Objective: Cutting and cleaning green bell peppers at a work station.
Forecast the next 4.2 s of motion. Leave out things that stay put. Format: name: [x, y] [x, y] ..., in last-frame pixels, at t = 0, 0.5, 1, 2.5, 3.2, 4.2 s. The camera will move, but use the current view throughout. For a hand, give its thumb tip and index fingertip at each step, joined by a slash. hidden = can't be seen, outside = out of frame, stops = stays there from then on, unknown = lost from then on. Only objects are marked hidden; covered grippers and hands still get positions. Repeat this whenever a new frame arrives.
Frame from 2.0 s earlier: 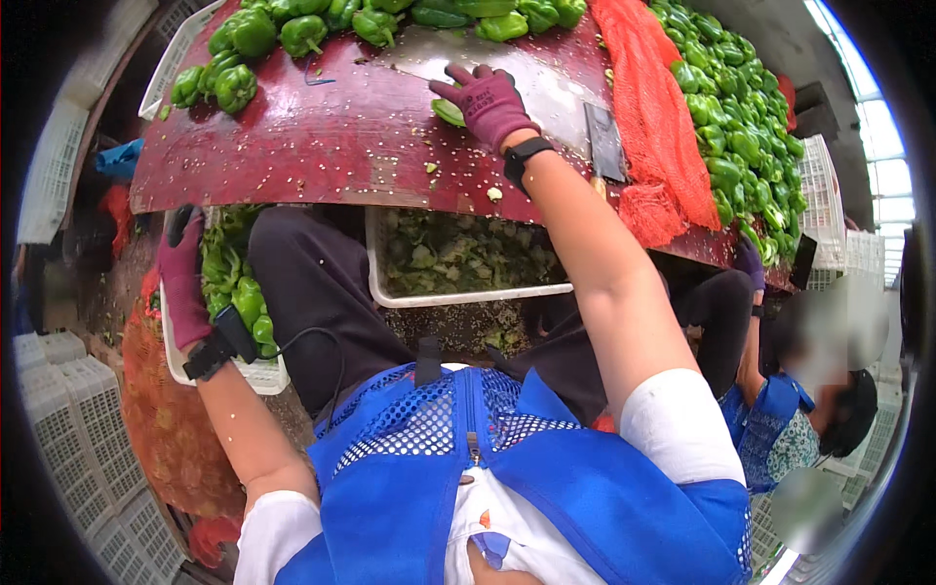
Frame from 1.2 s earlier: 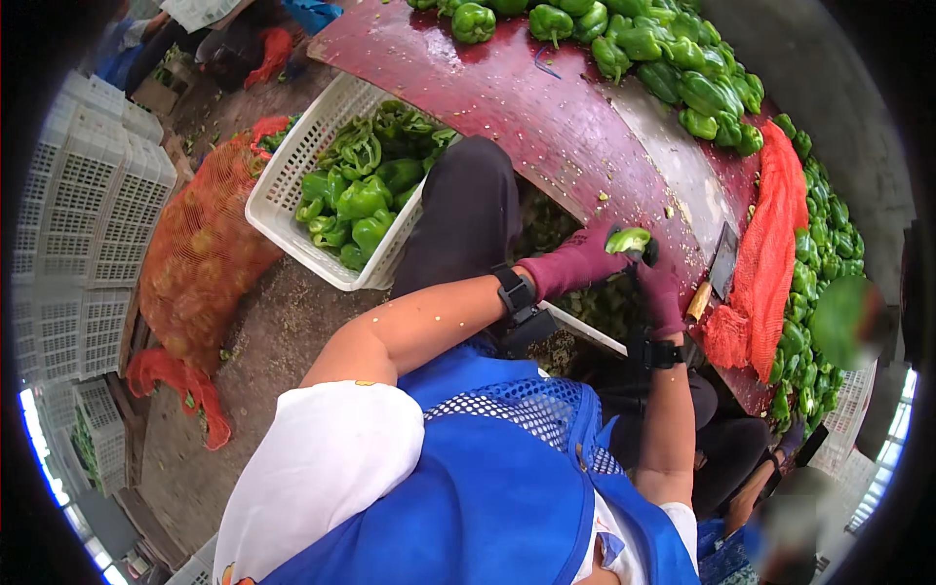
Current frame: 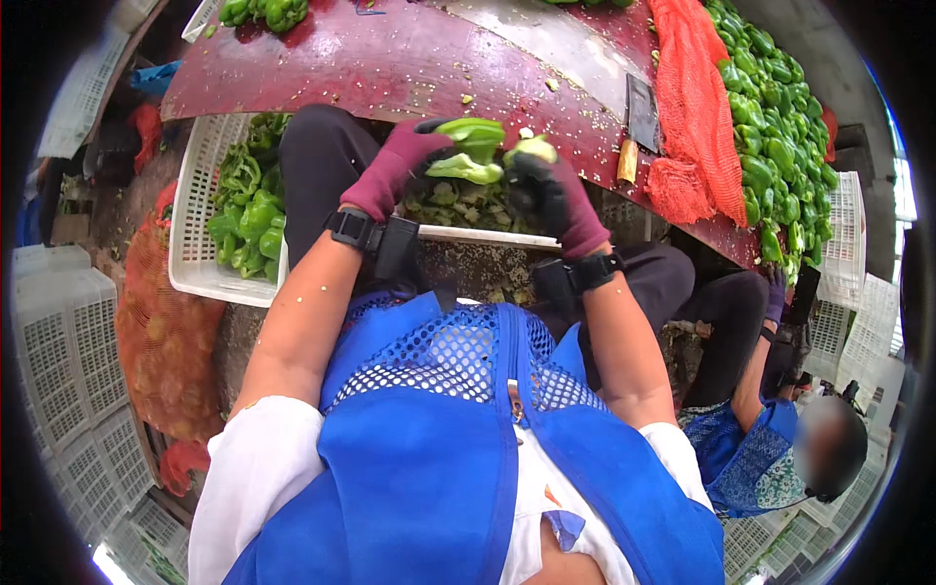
cleaver with wooden handle: [641, 118] [641, 118] [641, 118] [624, 108] [646, 131] outside
split green pepper piece: [467, 149] [353, 63] hidden hidden hidden hidden
lobed green bell pepper: [285, 12] [285, 12] [285, 12] [285, 12] [285, 12] [290, 52]
elongated green bell pepper: hidden hidden hidden [269, 5] [269, 5] [299, 17]
ribbed green bell pepper: hidden hidden hidden [228, 15] [234, 13] outside
left hand: [448, 140]/[454, 127] [335, 74]/[328, 52] [277, 270]/[232, 232] [277, 193]/[268, 188] [228, 3]/[224, 8] outside
right hand: [521, 154]/[514, 159] [538, 173]/[546, 150] [575, 132]/[585, 121] [593, 138]/[606, 123] [630, 175]/[652, 169] [618, 26]/[627, 10]

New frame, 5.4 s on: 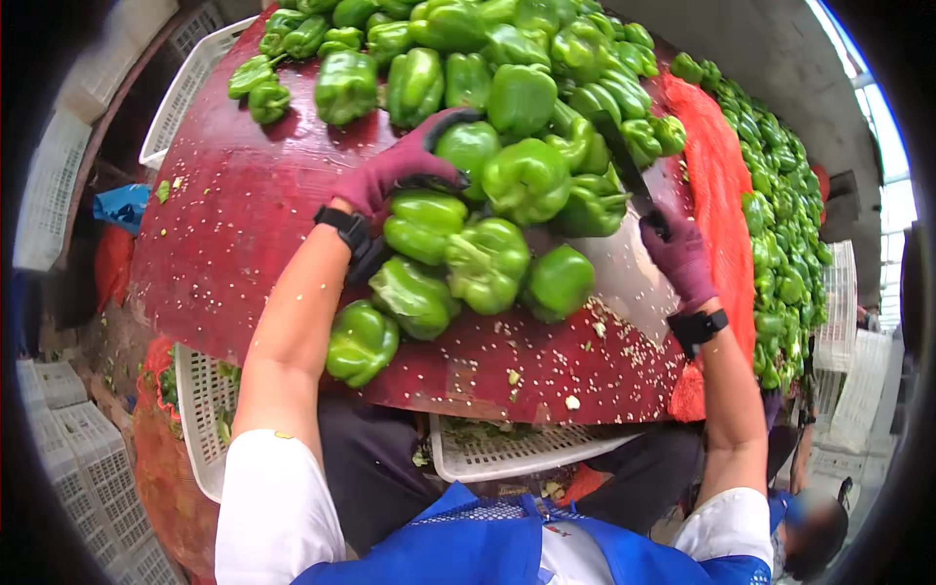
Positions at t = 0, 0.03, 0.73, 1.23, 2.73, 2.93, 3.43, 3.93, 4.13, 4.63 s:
cleaver with wooden handle: [626, 168] [632, 170] [737, 302] [633, 436] [601, 443] [598, 435] [601, 421] [641, 420] [630, 436] [619, 450]
large green bell pepper: [487, 265] [508, 275] [594, 422] [591, 397] [611, 411] [606, 402] [592, 408] [596, 421] [594, 422] [598, 415]
lobed green bell pepper: [361, 342] [372, 342] [445, 375] stops
elongated green bell pepper: [414, 297] [429, 299] [507, 332] stops
ribbed green bell pepper: [424, 225] [443, 230] [521, 281] stops
round green bell pepper: [467, 155] [481, 161] [530, 187] stops
blocky green bell pepper: [526, 180] [541, 191] [576, 328] stops
dark green bell pepper: [557, 282] [574, 295] [642, 362] stops
left hand: [445, 176]/[466, 114] [466, 182]/[489, 120] [535, 349]/[590, 285] [554, 406]/[554, 351] [592, 435]/[590, 396] [582, 431]/[575, 386] [575, 434]/[568, 375] [573, 440]/[591, 376] [568, 437]/[590, 376] [574, 431]/[590, 372]
right hand: [652, 219]/[654, 199] [649, 232]/[652, 212] [706, 345]/[704, 334] [619, 476]/[618, 458] [597, 489]/[610, 463] [595, 479]/[607, 453] [598, 464]/[610, 437] [620, 455]/[615, 442] [612, 478]/[623, 456] [608, 482]/[613, 471]

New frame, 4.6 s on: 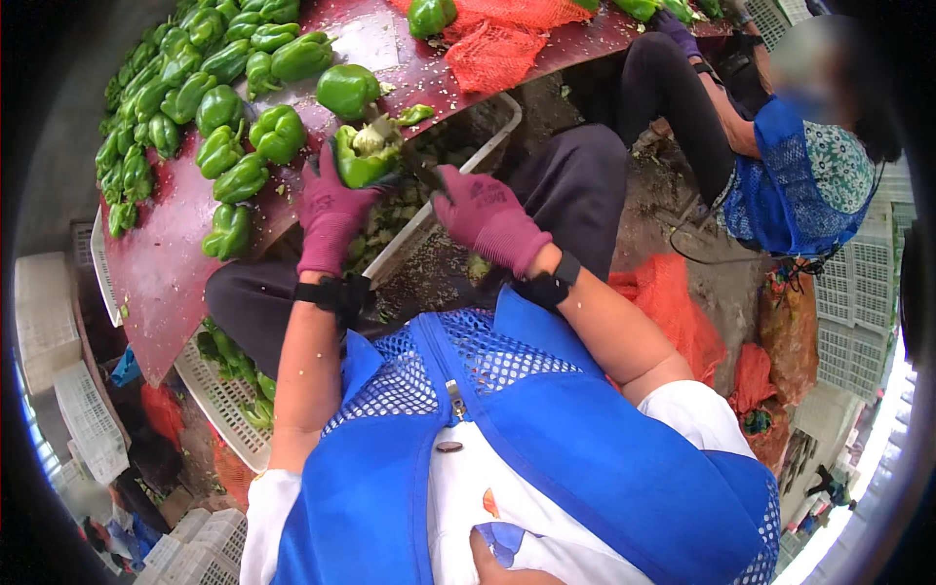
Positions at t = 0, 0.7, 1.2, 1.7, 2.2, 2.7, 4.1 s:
cleaver with wooden handle: [412, 161] [423, 143] [376, 146] [330, 175] [342, 193] [346, 187] [391, 180]
large green bell pepper: [366, 155] [311, 198] [300, 181] [307, 169] [286, 200] [283, 220] hidden
left hand: [383, 187]/[328, 138] [322, 225]/[304, 189] [311, 183]/[272, 181] [308, 186]/[282, 178] [271, 204]/[272, 185] [279, 251]/[279, 236] [201, 360]/[176, 355]
right hand: [443, 196]/[450, 185] [447, 183]/[459, 179] [415, 203]/[419, 180] [371, 207]/[377, 190] [373, 219]/[385, 213] [366, 206]/[380, 204] [441, 215]/[438, 190]

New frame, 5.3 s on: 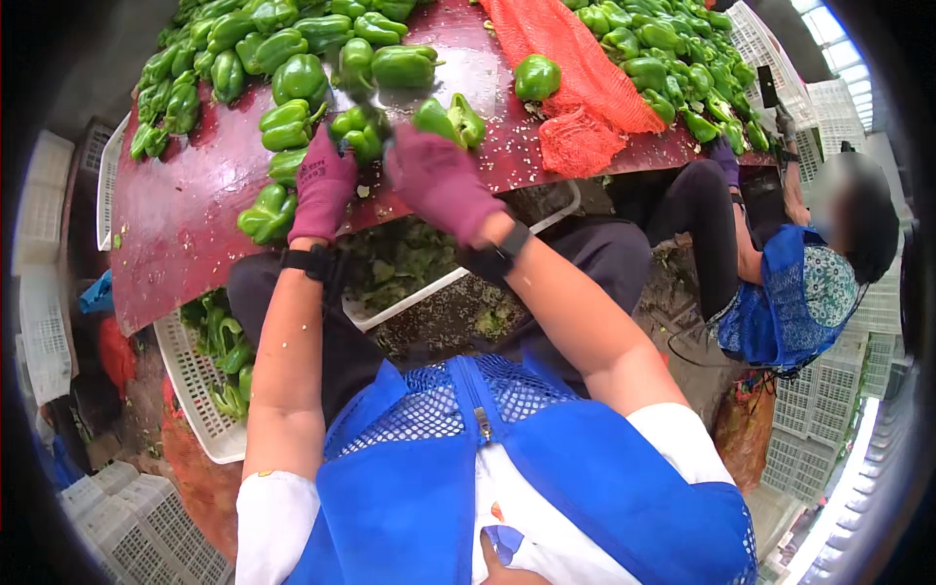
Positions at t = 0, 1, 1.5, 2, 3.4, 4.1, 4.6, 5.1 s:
cleaver with wooden handle: hidden [561, 104] [534, 60] [485, 91] [396, 5] [304, 164] [215, 167] [230, 175]
lobed green bell pepper: [269, 214] [269, 214] [269, 214] [269, 214] [267, 218] [258, 216] [242, 225] [238, 213]
small green bell pepper: [537, 78] [528, 81] [481, 90] [506, 96] stops
left hand: [345, 147]/[327, 124] [534, 69]/[516, 44] [464, 83]/[454, 66] [412, 58]/[389, 41] [266, 221]/[240, 208] [266, 216]/[240, 196] [246, 217]/[219, 213] [245, 207]/[242, 202]
right hand: [400, 158]/[408, 148] [557, 128]/[557, 135] [542, 113]/[545, 106] [498, 130]/[501, 141] [415, 49]/[426, 46] [342, 174]/[353, 166] [279, 187]/[290, 176] [282, 202]/[290, 190]

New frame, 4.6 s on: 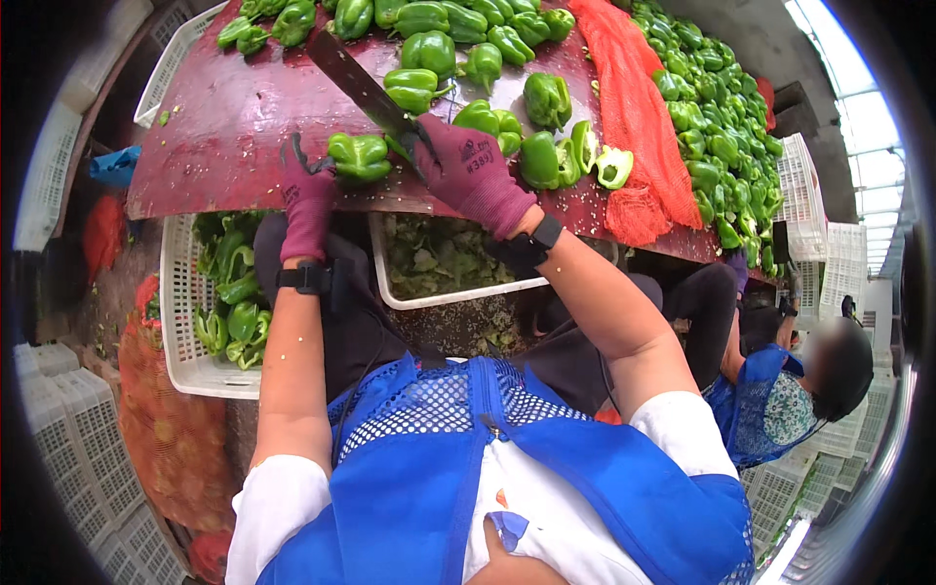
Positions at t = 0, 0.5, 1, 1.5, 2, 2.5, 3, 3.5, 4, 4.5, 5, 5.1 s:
cleaver with wooden handle: [361, 88] [359, 104] [355, 108] [406, 90] [489, 26] [486, 63] [442, 62] [576, 57] [616, 108] [631, 110] [619, 106] [621, 116]
lobed green bell pepper: [358, 156] [354, 144] [360, 150] [369, 141] stops
round green bell pepper: [427, 54] [427, 54] [427, 54] [427, 54] [427, 54] [453, 62] [424, 57] stops
tapered green bell pepper: [483, 66] [483, 66] [483, 66] [483, 66] [483, 66] [483, 66] [483, 66] [493, 63] [495, 65] [489, 56] [548, 69] [551, 98]
left hand: [331, 152]/[302, 135] [331, 143]/[326, 137] [352, 146]/[330, 139] [355, 146]/[326, 133] [383, 79]/[349, 60] [438, 65]/[425, 46] [400, 64]/[391, 54] [501, 64]/[466, 47] [510, 51]/[473, 33] [510, 62]/[477, 50] [532, 94]/[531, 38] [534, 124]/[537, 61]
right hand: [416, 141]/[429, 138] [400, 156]/[411, 149] [400, 147]/[408, 142] [450, 99]/[456, 99] [481, 63]/[493, 61] [483, 88]/[500, 66] [444, 95]/[451, 95] [567, 104]/[578, 83] [598, 158]/[611, 140] [615, 161]/[627, 146] [601, 162]/[619, 144] [602, 171]/[616, 152]

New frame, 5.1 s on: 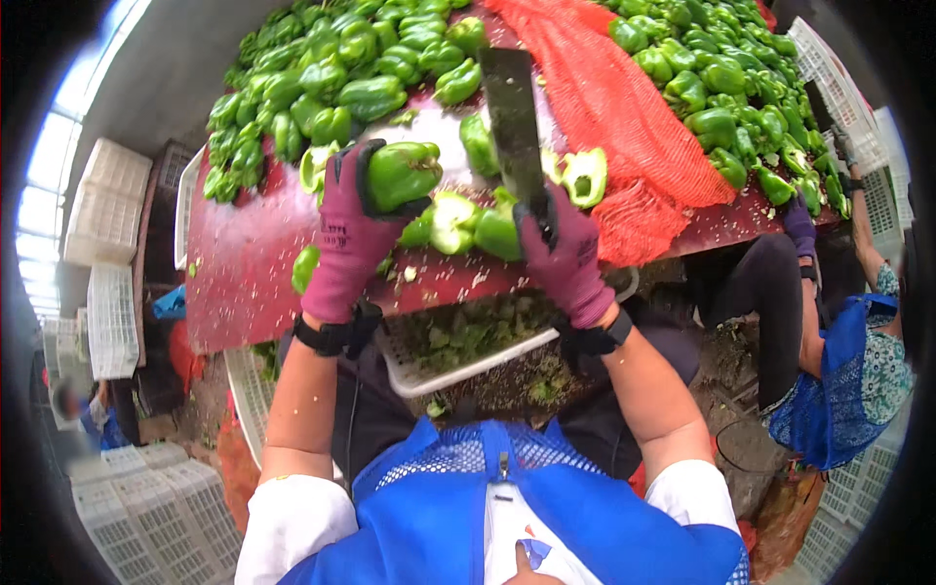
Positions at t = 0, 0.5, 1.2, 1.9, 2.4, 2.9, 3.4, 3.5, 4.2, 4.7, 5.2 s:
cleaver with wooden handle: [513, 129] [455, 152] [461, 290] [427, 269] [458, 167] [477, 168] [447, 110] [424, 100] [378, 120] [456, 69] [534, 78]
tapered green bell pepper: [402, 174] [434, 283] [434, 268] [429, 264] [429, 238] stops
squat green bell pepper: [331, 126] [331, 126] [331, 126] [331, 126] [331, 126] [329, 123] [412, 125] [414, 131] [391, 120] [426, 100] hidden
creased green bell pepper: [458, 82] [458, 82] [458, 82] [458, 82] [458, 82] [458, 82] [458, 82] [458, 82] [458, 82] [476, 89] [494, 97]
left hand: [420, 199]/[374, 140] [440, 297]/[402, 244] [422, 274]/[409, 272] [435, 276]/[392, 259] [336, 197]/[320, 185] [342, 132]/[313, 118] [423, 152]/[394, 102] [419, 158]/[391, 108] [398, 147]/[382, 118] [407, 86]/[393, 74] [493, 81]/[476, 95]
right hand: [519, 212]/[532, 176] [475, 243]/[486, 199] [494, 344]/[496, 315] [472, 309]/[480, 297] [488, 230]/[491, 214] [495, 227]/[498, 203] [476, 172]/[483, 110] [457, 158]/[456, 96] [397, 144]/[395, 126] [471, 116]/[477, 66] [548, 110]/[551, 78]

